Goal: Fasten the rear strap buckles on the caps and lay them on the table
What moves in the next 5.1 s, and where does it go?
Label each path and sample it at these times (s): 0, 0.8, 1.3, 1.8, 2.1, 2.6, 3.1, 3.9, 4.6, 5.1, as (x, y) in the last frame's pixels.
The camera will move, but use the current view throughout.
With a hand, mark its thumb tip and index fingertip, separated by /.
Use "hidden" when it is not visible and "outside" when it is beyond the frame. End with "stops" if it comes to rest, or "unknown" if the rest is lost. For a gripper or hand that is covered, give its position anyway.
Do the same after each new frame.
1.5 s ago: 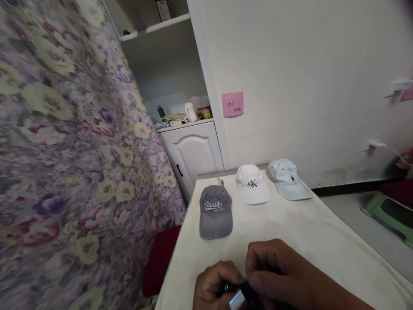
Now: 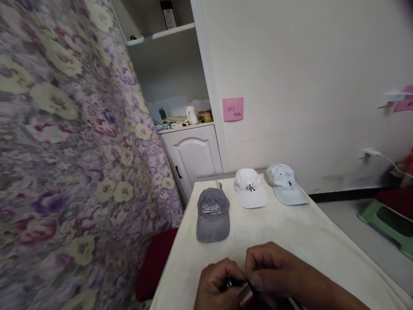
dark navy baseball cap: (254, 300) (263, 298) (263, 297) (259, 301) (259, 297) (262, 300) (262, 306) (267, 308) (271, 308) outside
left hand: (251, 289)/(244, 292) (258, 282)/(244, 286) (254, 277)/(243, 284) (263, 287)/(246, 290) (260, 285)/(245, 287) (272, 294)/(252, 291) unknown
right hand: (250, 285)/(257, 289) (255, 283)/(258, 272) (252, 281)/(257, 270) (253, 280)/(263, 287) (263, 267)/(269, 288) (270, 282)/(276, 299) (281, 297)/(288, 306) outside outside outside

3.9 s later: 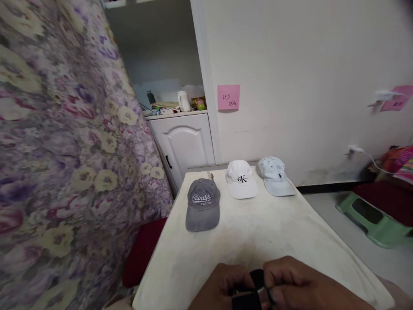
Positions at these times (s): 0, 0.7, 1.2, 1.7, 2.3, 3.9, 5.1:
dark navy baseball cap: (252, 295) (255, 295) (256, 298) (251, 304) (248, 303) (288, 278) (290, 268)
left hand: (271, 301)/outside (273, 300)/outside (277, 298)/outside (238, 260)/(255, 297) (242, 270)/(252, 305) (272, 272)/(265, 277) (271, 262)/(277, 245)
right hand: (271, 303)/(276, 307) (273, 300)/(275, 306) (271, 308)/(274, 302) outside/(279, 309) (265, 306)/(269, 301) (285, 242)/(285, 246) (297, 264)/(299, 255)

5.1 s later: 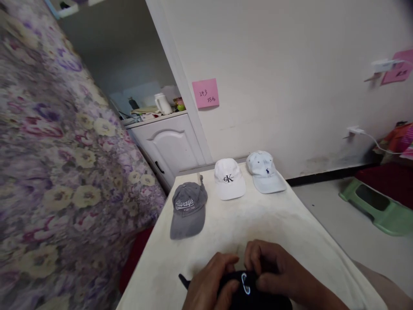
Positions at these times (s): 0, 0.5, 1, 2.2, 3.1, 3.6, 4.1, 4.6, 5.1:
dark navy baseball cap: (248, 294) (242, 301) (238, 283) (237, 284) (236, 288) (234, 289) (236, 291) (235, 290) (234, 294)
left hand: (231, 284)/(240, 264) (220, 271)/(226, 256) unknown
right hand: (255, 289)/(260, 276) (247, 286)/(252, 272) (245, 264)/(252, 256) (241, 263)/(248, 269) (244, 270)/(247, 273) (248, 279)/(245, 277) (246, 287)/(240, 274) (246, 288)/(245, 273) (241, 290)/(242, 274)

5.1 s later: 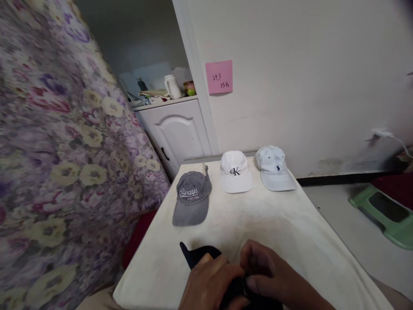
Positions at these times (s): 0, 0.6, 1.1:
left hand: (241, 303)/(243, 278) (229, 301)/(235, 295) (230, 297)/(239, 290)

